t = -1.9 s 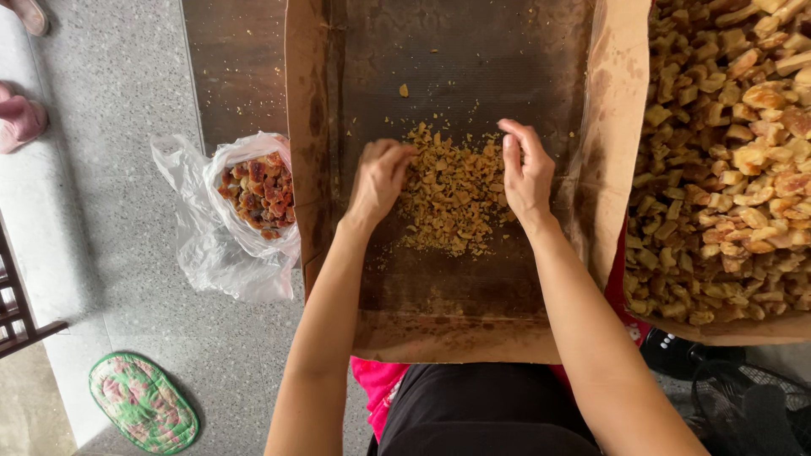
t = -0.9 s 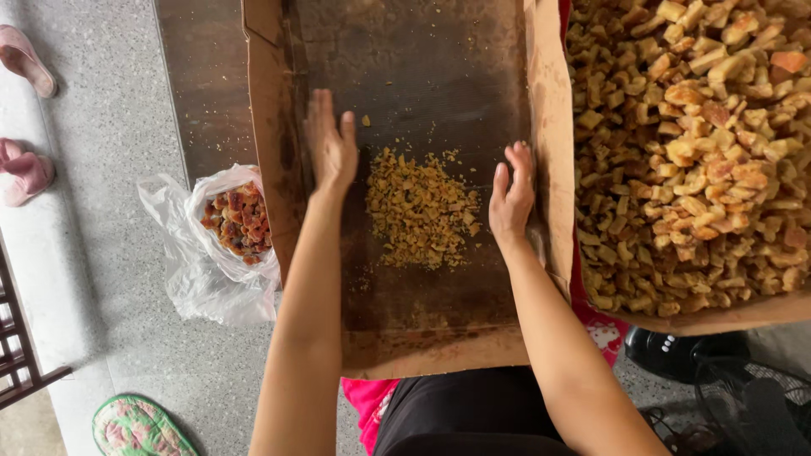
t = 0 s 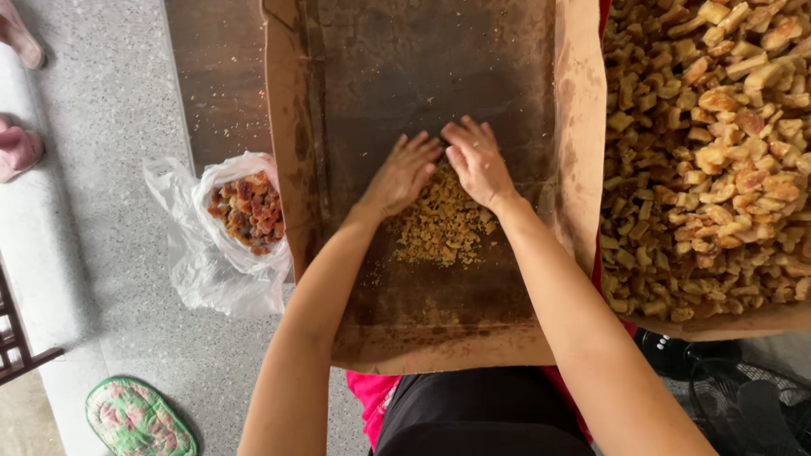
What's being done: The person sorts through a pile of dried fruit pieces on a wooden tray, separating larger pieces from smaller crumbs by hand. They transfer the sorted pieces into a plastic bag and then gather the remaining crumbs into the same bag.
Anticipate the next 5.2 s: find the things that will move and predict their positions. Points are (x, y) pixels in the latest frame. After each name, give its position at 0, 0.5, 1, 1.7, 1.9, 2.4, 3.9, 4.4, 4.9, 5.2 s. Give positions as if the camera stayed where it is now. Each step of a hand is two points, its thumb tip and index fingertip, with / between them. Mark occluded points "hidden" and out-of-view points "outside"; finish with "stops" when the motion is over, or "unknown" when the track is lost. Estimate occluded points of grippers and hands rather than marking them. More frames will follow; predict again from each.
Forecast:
translucent white plastic bag: (203, 260) (203, 260) (203, 260) (203, 260) (203, 260) (205, 248) outside (227, 342) (171, 420) (257, 390)
left hand: (433, 166)/(439, 147) (408, 200)/(399, 171) (399, 265)/(383, 256) (422, 250)/(413, 238) (329, 250)/(315, 228) (143, 278)/(190, 265) outside (162, 388)/(183, 363) (248, 396)/(243, 377) (264, 434)/(231, 416)
right hand: (448, 151)/(444, 137) (478, 199)/(473, 184) (474, 256)/(488, 252) (469, 254)/(466, 243) (495, 239)/(499, 206) (508, 245)/(512, 216) (200, 455)/outside (300, 298)/(324, 292) (292, 407)/(240, 357) (317, 307)/(312, 293)

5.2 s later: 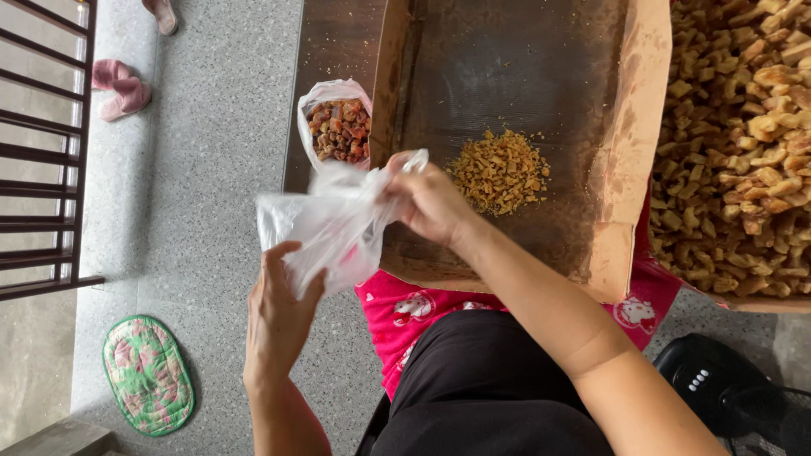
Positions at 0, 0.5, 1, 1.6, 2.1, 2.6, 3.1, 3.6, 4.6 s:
translucent white plastic bag: (332, 225) (414, 175) (480, 60) (493, 51) (494, 67) (497, 39) (491, 42) stops
pile of yellow dried fruit crumbs: (499, 172) (499, 172) (499, 172) (494, 160) (483, 162) (491, 158) (482, 174) (486, 160) (474, 62)
left hand: (322, 278)/(299, 253) (325, 171)/(331, 144) (424, 98)/(420, 45) (454, 98)/(438, 48) (444, 111)/(441, 55) (452, 89)/(455, 23) (441, 124)/(433, 113) (473, 139)/(482, 133) (465, 7)/(465, 22)
right hand: (390, 181)/(387, 172) (490, 153)/(479, 169) (547, 68)/(531, 10) (448, 187)/(464, 138) (487, 144)/(487, 139) (514, 30)/(498, 37) (484, 220)/(507, 158) (489, 140)/(486, 131) (500, 19)/(499, 47)

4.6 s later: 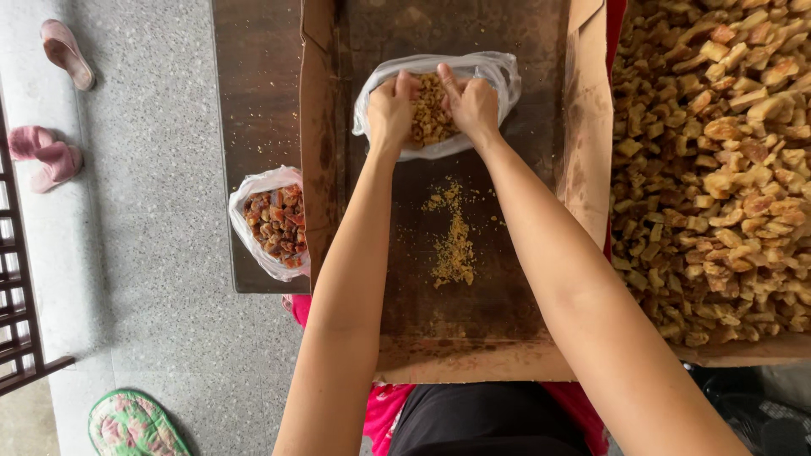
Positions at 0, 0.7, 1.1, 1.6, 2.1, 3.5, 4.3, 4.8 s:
left hand: (402, 75)/(407, 84) (416, 166)/(427, 157) (405, 222)/(401, 199) (467, 310)/(472, 262) (471, 266)/(469, 247) (432, 78)/(404, 93) (432, 86)/(416, 94) (427, 222)/(419, 193)
right hand: (444, 77)/(448, 101) (482, 188)/(484, 172) (445, 257)/(440, 245) (505, 222)/(499, 213) (499, 226)/(501, 218) (492, 219)/(497, 211) (491, 221)/(496, 213) (515, 214)/(519, 202)

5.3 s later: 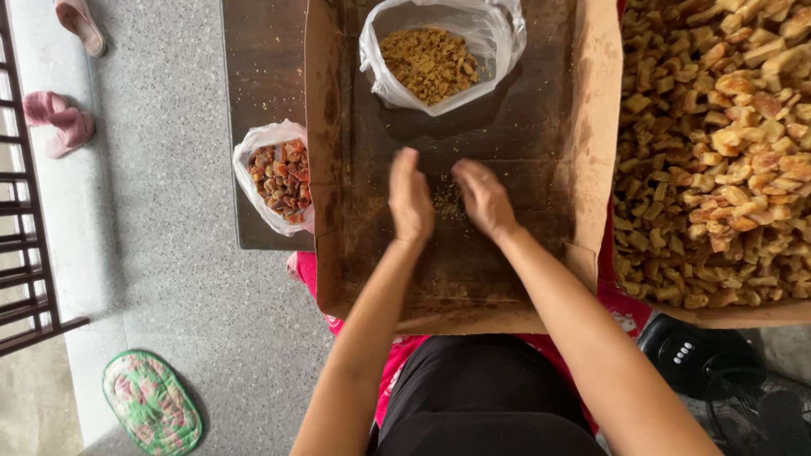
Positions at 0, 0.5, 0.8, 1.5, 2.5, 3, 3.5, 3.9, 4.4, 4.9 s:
left hand: (419, 177)/(412, 154) (359, 176)/(352, 153) (358, 185)/(354, 155) (392, 210)/(387, 188) (399, 217)/(400, 195) stops
right hand: (458, 180)/(455, 166) (460, 192)/(456, 187) (501, 160)/(504, 139) (450, 189)/(443, 173) (469, 207)/(455, 196) (477, 208)/(465, 193) (450, 219)/(455, 202) (469, 288)/(454, 286) (446, 298)/(426, 293) (476, 214)/(465, 214)

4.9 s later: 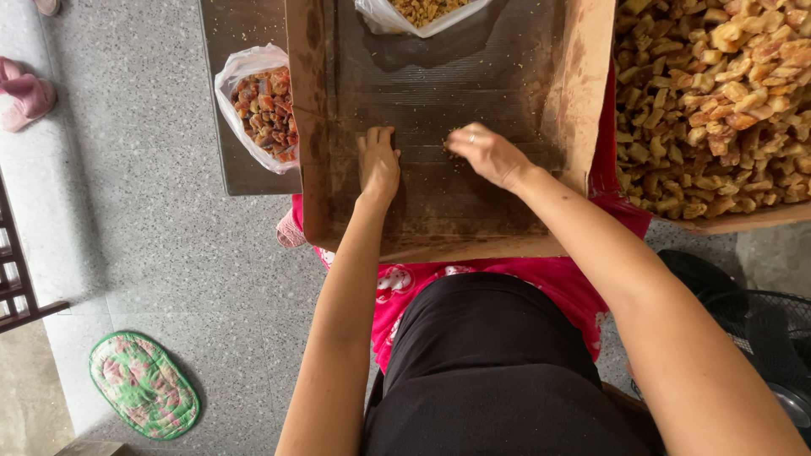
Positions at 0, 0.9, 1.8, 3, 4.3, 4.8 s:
right hand: (467, 145)/(455, 147) (462, 161)/(451, 129) (460, 149)/(452, 152) outside (457, 124)/(457, 117) (494, 90)/(476, 80)

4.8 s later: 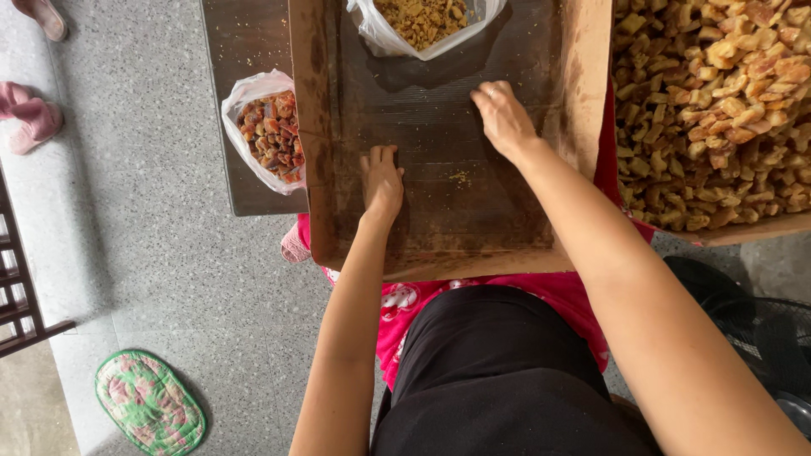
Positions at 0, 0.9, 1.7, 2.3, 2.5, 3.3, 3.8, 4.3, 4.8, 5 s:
left hand: (397, 170)/(395, 148) (398, 170)/(396, 148) (398, 167)/(396, 146) (403, 170)/(399, 149) (403, 170)/(399, 149) (399, 168)/(398, 142) (400, 169)/(399, 143) (399, 168)/(395, 141) (397, 128)/(382, 103) (379, 52)/(345, 16)
right hand: (490, 107)/(473, 98) (488, 167)/(476, 159) (466, 142)/(460, 141) outside outside (486, 187)/(495, 124) (487, 188)/(495, 124) (485, 187)/(492, 123) (488, 134)/(499, 97) (496, 48)/(515, 9)

